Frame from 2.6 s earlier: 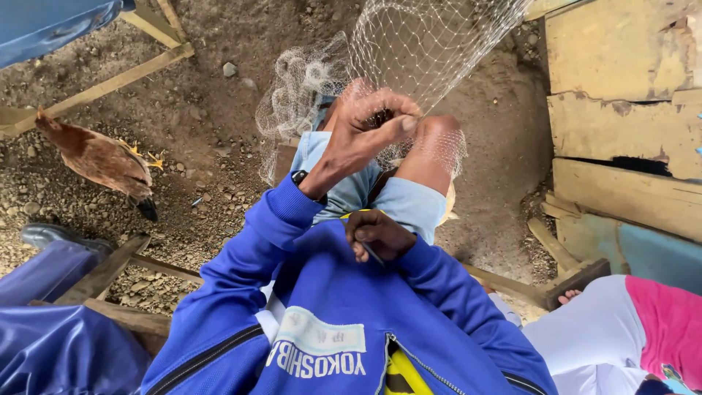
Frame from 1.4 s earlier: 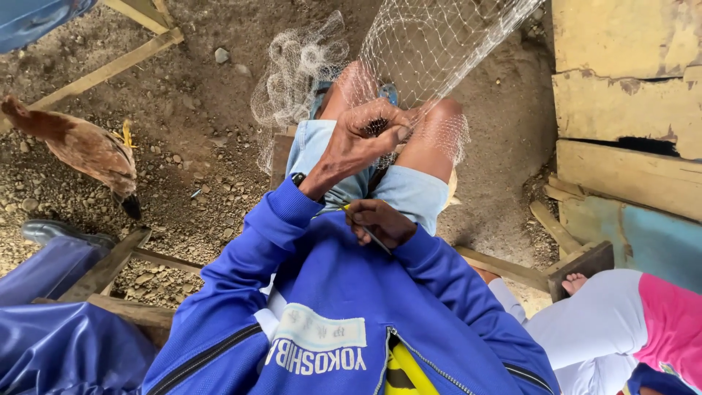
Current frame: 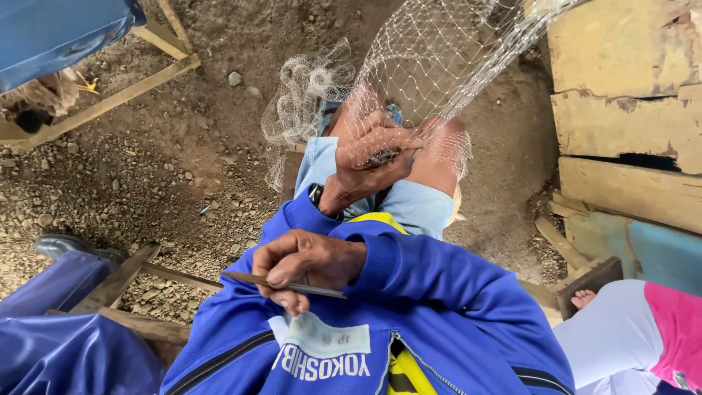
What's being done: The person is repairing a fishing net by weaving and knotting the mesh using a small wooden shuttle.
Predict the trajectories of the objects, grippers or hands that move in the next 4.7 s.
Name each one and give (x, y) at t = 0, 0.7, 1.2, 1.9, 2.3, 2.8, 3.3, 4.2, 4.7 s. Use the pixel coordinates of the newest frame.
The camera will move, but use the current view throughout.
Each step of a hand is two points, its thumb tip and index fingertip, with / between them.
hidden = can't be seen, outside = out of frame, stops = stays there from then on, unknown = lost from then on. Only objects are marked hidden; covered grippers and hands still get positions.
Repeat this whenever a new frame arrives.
small wooden netting shuttle: (283, 285) (393, 194) (474, 126) (412, 237) (354, 277) (449, 226) (428, 182) (442, 146) (455, 135)
white mesh fishing net: (428, 71) (432, 64) (436, 63) (423, 58) (401, 53) (382, 52) (415, 62) (428, 65) (430, 71)
left hand: (414, 144)/(417, 140) (435, 138)/(428, 137) (437, 136)/(431, 133) (426, 117)/(423, 115) (411, 101)/(410, 110) (391, 86)/(404, 87) (407, 110)/(423, 108) (431, 119)/(440, 108) (437, 133)/(439, 128)
right hand: (272, 280)/(266, 292) (523, 118)/(527, 111) (470, 121)/(464, 115) (405, 252)/(402, 259) (340, 256)/(337, 262) (447, 219)/(430, 203) (430, 160)/(435, 152) (457, 133)/(457, 133) (474, 123)/(473, 121)

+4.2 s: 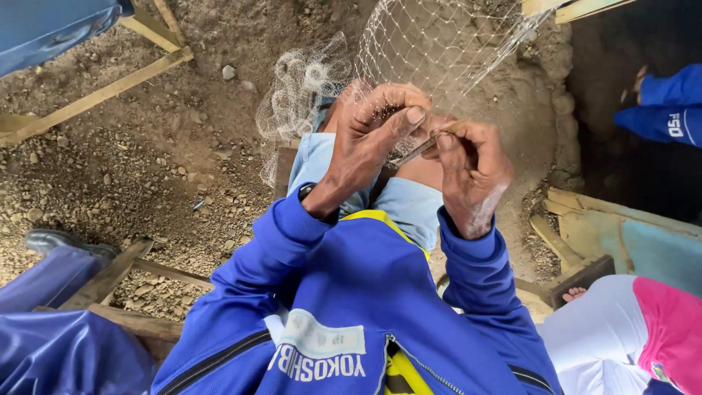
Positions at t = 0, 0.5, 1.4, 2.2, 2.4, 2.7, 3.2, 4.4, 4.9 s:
small wooden netting shuttle: (431, 143) (444, 132) hidden (421, 308) (467, 212) (513, 132) (662, 231) (465, 198) (465, 149)
white mesh fishing net: (417, 60) (419, 66) (417, 53) (437, 39) (429, 38) (424, 35) (432, 41) (416, 49) (417, 42)
left hand: (419, 115)/(429, 104) (425, 130)/(428, 125) (428, 126)/(429, 110) (449, 100)/(452, 96) (439, 98)/(442, 100) (436, 105)/(438, 113) (430, 111)/(436, 113) (417, 125)/(433, 122) (423, 115)/(438, 114)
right hand: (446, 130)/(447, 130) (462, 120)/(462, 118) unknown

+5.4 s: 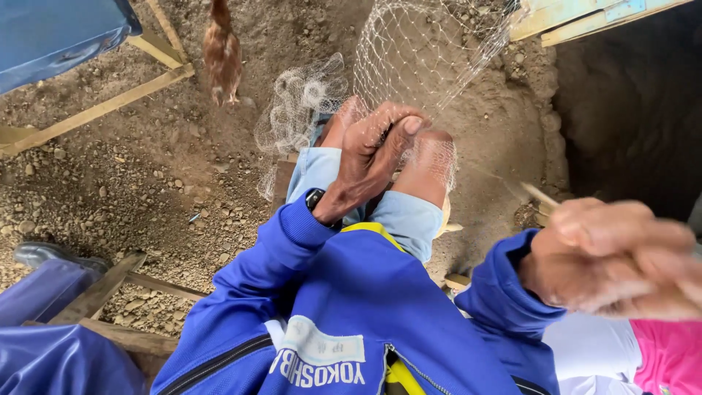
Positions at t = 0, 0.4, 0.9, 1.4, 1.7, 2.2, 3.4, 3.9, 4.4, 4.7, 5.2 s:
small wooden netting shuttle: (554, 205) (534, 176) (509, 140) (506, 132) (503, 141) (611, 168) (637, 143) (622, 96) (620, 132) (619, 154) hidden
white mesh fishing net: (415, 66) (425, 72) (413, 66) (413, 66) (413, 64) (402, 65) (406, 69) (411, 74) (422, 83) (400, 65) (408, 52)
left hand: (417, 125)/(430, 125) (441, 156)/(437, 133) (420, 141)/(426, 133) (431, 136)/(429, 127) (431, 132)/(428, 127) (419, 131)/(419, 132) (415, 126)/(422, 130) (418, 138)/(416, 143) (422, 147)/(420, 154) (405, 126)/(405, 128) (424, 136)/(414, 132)
right hand: (625, 300)/(626, 257) (434, 180)/(449, 154) (482, 123)/(472, 127) (476, 118)/(463, 122) (462, 131)/(454, 130) (628, 123)/(642, 132) outside (701, 18)/outside unknown

